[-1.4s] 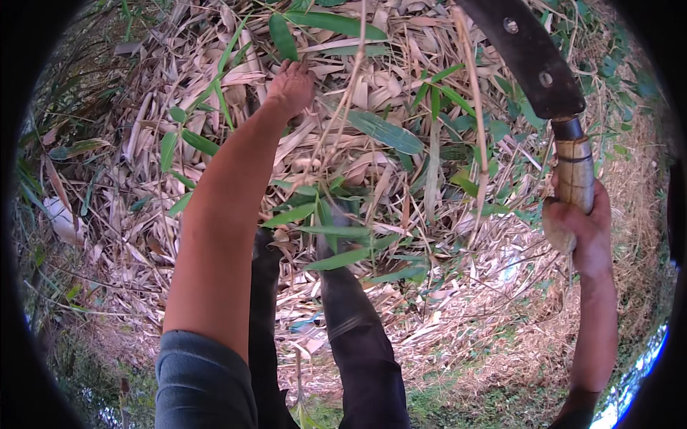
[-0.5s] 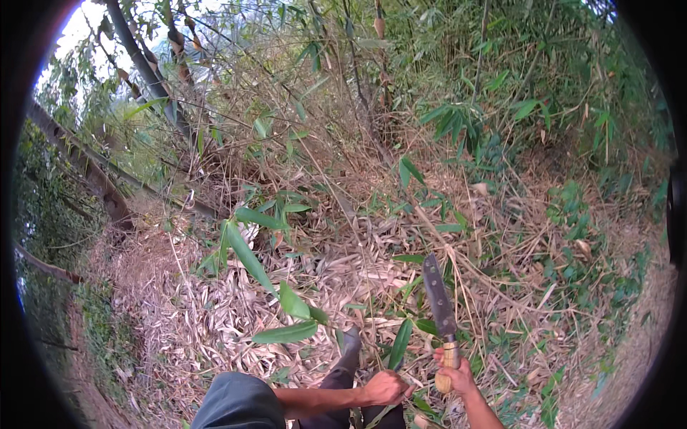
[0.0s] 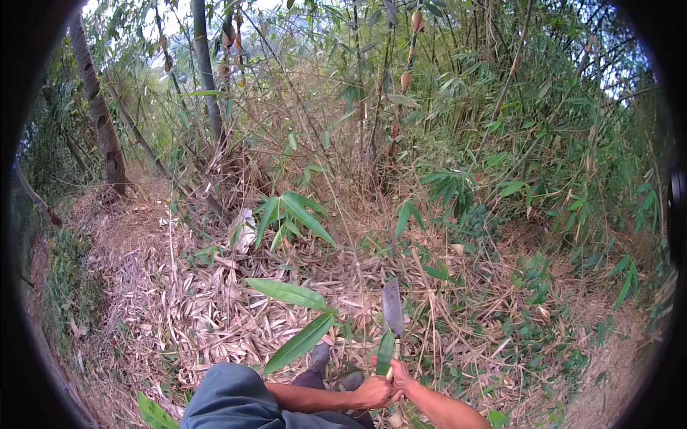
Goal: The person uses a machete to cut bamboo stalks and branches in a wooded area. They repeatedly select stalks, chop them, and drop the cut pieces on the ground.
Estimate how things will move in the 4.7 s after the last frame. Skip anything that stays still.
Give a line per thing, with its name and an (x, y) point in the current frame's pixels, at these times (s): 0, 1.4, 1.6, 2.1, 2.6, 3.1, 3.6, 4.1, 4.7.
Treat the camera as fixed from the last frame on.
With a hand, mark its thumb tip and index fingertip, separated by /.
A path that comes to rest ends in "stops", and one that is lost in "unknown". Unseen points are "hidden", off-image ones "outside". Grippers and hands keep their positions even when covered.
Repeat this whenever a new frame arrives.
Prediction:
machete with wooden handle: (393, 322) (370, 391) (356, 385) (331, 392) outside outside outside outside outside
thin leafy bamboo branch: (335, 198) (335, 198) (335, 198) (335, 198) (296, 238) (284, 275) (280, 277) (260, 313) (252, 293)
left hand: (401, 395)/(385, 395) (324, 402)/(330, 383) (302, 296)/(301, 285) (316, 273)/(326, 278) (285, 310)/(289, 323) (283, 388)/(291, 398) (273, 378)/(278, 390) (252, 421)/outside (238, 399)/(247, 398)
right hand: (384, 359)/(377, 358) (362, 404)/(351, 398) (340, 409)/(331, 403) (306, 426)/(305, 418) outside outside outside outside outside

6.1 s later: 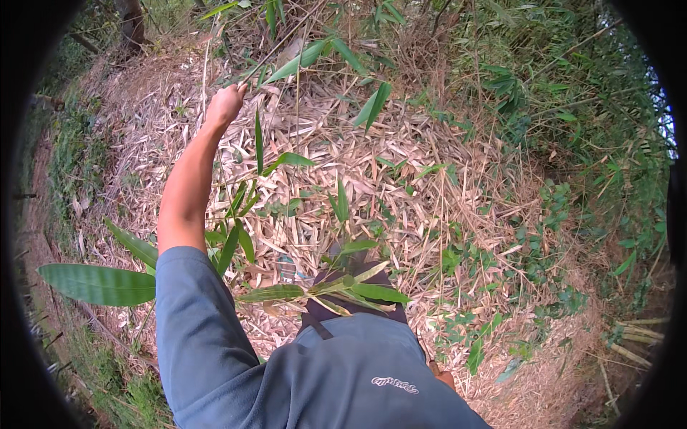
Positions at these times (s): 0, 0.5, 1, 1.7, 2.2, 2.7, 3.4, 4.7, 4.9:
machete with wooden handle: hidden (432, 313) (398, 280) (378, 203) outside (286, 20) (271, 8) outside outside
thin leafy bamboo branch: (279, 45) (266, 39) (243, 34) (256, 15) (258, 10) (246, 22) outside outside outside
left hand: (246, 84)/(234, 98) (233, 73)/(222, 87) (206, 75)/(202, 88) (206, 84)/(206, 98) (212, 74)/(213, 83) (206, 77)/(209, 88) (227, 24)/(226, 35) (217, 51)/(214, 62) (233, 51)/(229, 62)
right hand: (429, 374)/(434, 378) (433, 336)/(437, 341) (397, 304)/(406, 307) (369, 217)/(391, 221) (286, 15)/(298, 16) (261, 35)/(265, 36) (248, 27)/(253, 32) unknown

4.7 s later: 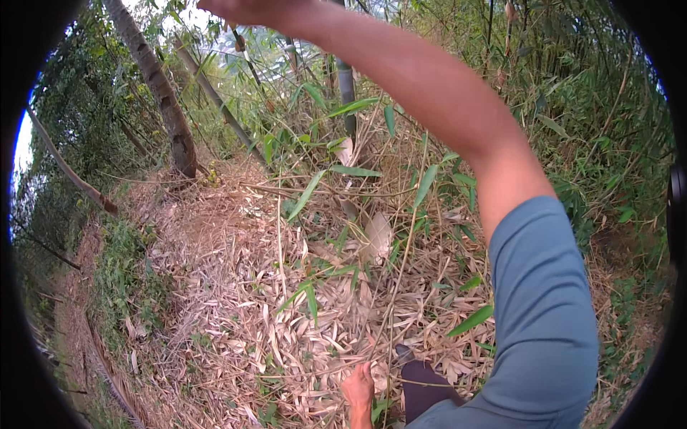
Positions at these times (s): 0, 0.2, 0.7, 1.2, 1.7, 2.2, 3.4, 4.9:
machete with wooden handle: (471, 204) (475, 193) (489, 186) (406, 128) (469, 231) (419, 244) hidden (392, 213)
thin leafy bamboo branch: (404, 263) (443, 268) (401, 241) (389, 255) (364, 301) (349, 259) (319, 247) (358, 249)
left hand: (366, 361)/(362, 369) (384, 354)/(377, 361) (360, 357)/(356, 366) (351, 360)/(346, 367) (326, 368)/(321, 377) (294, 328)/(288, 335) (268, 297)/(264, 301) (343, 262)/(341, 265)
right hand: outside (477, 207)/(480, 198) (503, 221)/(510, 208) (416, 140)/(419, 131) (458, 261)/(458, 264) (404, 279)/(408, 277) unknown

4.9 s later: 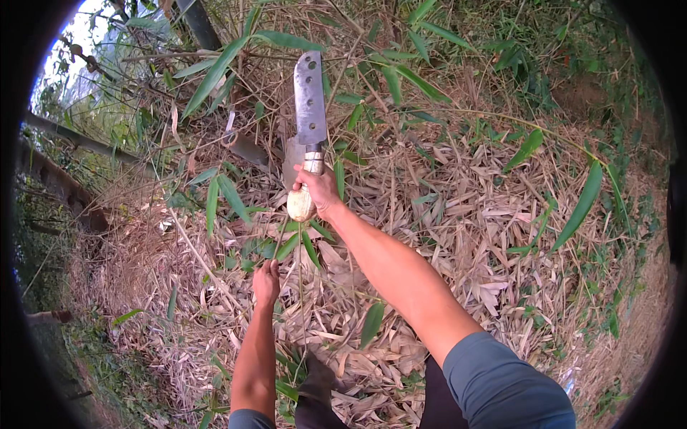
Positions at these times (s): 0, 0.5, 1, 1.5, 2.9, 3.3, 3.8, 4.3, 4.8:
machete with wooden handle: (311, 129) (480, 178) (533, 287) (415, 149) (386, 85) (254, 156) (245, 179) (231, 189) (243, 212)
thin leafy bamboo branch: (286, 225) (349, 139) (354, 69) (254, 114) (252, 179) (205, 198) (219, 200) stops
left hand: (274, 262)/(274, 268) (330, 162)/(325, 144) (347, 103)/(340, 119) (245, 201)/(253, 228) (251, 270)/(254, 279) (203, 258)/(204, 265) (216, 238)/(217, 241) (218, 237)/(219, 239) (219, 232)/(220, 235)
right hand: (297, 171)/(297, 166) (461, 232)/(459, 219) (527, 327)/(528, 320) (439, 216)/(445, 203) (443, 135)/(449, 117) (287, 193)/(296, 182) (258, 198)/(269, 192) (244, 204)/(253, 194) (162, 179)/(165, 162)

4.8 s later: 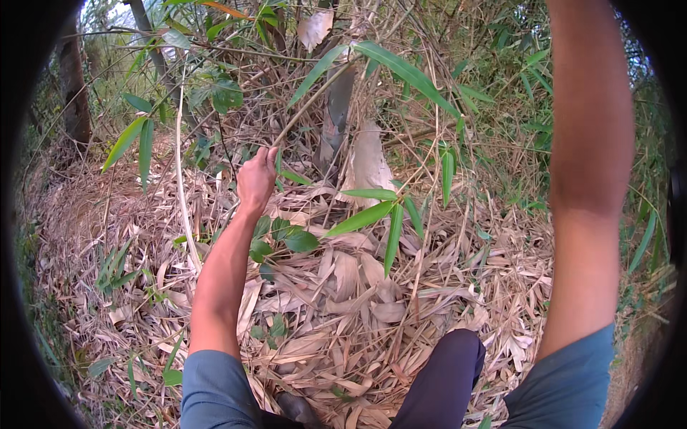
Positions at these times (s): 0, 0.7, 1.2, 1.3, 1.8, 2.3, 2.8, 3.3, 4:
machete with wooden handle: (425, 94) (529, 155) hidden hidden hidden hidden hidden hidden hidden
right hand: outside (552, 255)/(554, 245) unknown

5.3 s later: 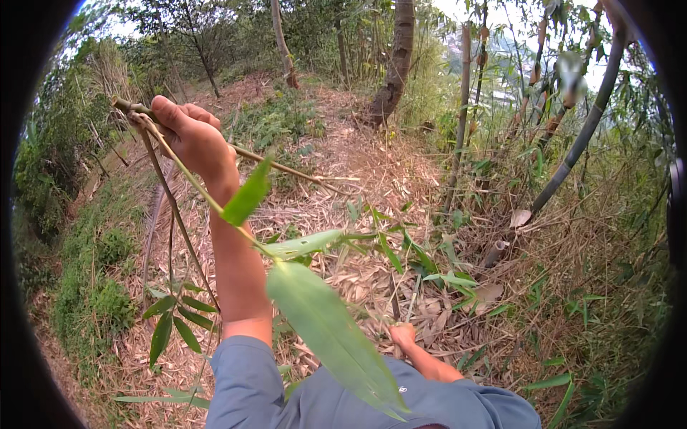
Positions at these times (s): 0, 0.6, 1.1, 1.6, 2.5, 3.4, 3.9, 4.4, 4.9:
machete with wooden handle: (396, 308) (431, 270) (401, 295) (381, 310) (388, 247) (420, 264) (443, 246) (464, 229) (461, 256)
thin leafy bamboo branch: (236, 150) (177, 208) (145, 226) (93, 164) (270, 270) (328, 276) (380, 280) (383, 262) (337, 219)
left hand: (161, 102)/(196, 122) (71, 205)/(96, 208) (34, 215)/(57, 231) unknown
right hand: (385, 318)/(397, 321) (415, 294)/(415, 295) unknown

